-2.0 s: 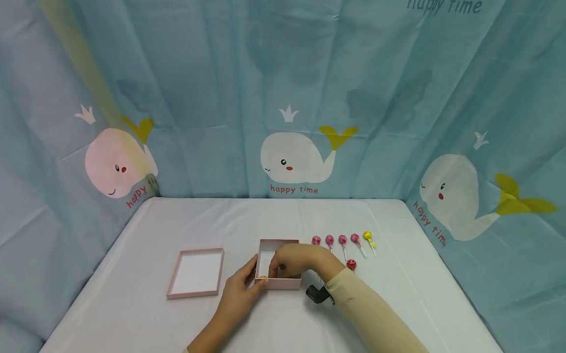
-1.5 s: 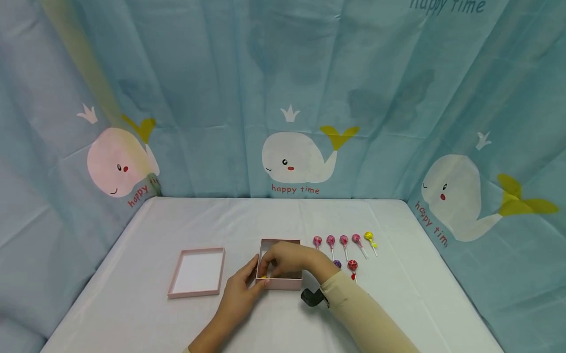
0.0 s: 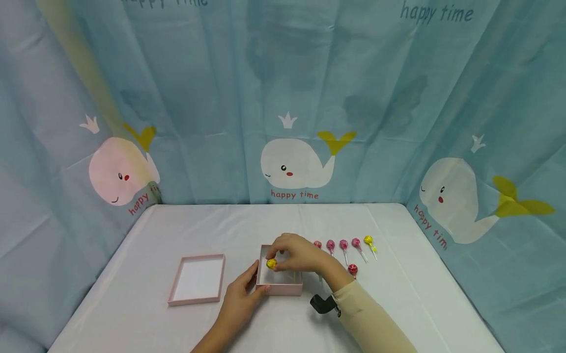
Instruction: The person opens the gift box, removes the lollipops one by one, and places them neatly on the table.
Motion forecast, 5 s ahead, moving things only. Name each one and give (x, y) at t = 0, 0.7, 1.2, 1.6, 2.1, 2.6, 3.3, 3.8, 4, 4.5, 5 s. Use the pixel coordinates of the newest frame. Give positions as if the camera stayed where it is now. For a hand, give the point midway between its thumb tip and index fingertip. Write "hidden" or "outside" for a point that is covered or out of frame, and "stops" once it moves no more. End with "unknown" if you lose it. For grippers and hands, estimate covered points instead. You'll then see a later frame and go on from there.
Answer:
orange-yellow lollipop with white stick: (272, 265) (295, 256) (320, 257) (341, 258) (358, 255) (371, 255) (370, 262) (364, 264) stops
right hand: (264, 267) (286, 256) (314, 256) (337, 257) (354, 252) (367, 253) (365, 261) (359, 264) stops

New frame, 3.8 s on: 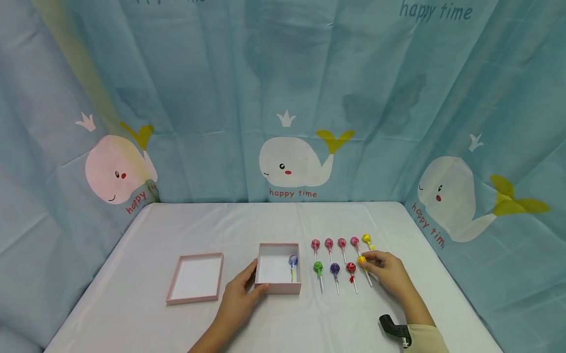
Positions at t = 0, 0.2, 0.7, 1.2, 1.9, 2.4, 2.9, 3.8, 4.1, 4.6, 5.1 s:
blue lollipop with yellow stick: (293, 263) (293, 263) (293, 263) (293, 263) (293, 263) (293, 263) (293, 263) (293, 263) (293, 263) (291, 266) (282, 265)
right hand: (357, 262) (357, 262) (357, 265) (358, 265) (359, 263) (362, 259) (348, 249) (290, 251) (283, 257) (279, 265) (277, 261)

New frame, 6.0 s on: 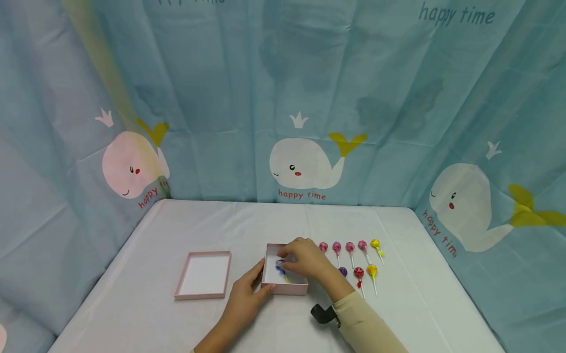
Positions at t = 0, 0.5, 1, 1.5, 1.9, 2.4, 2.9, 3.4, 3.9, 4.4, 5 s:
blue lollipop with yellow stick: (281, 269) (280, 267) (282, 268) (283, 261) (286, 252) (306, 243) (340, 249) (367, 255) (383, 255) (387, 261) (386, 267)
right hand: (273, 264) (271, 265) (272, 266) (271, 259) (275, 250) (298, 241) (334, 246) (361, 252) (379, 251) (384, 257) (380, 263)

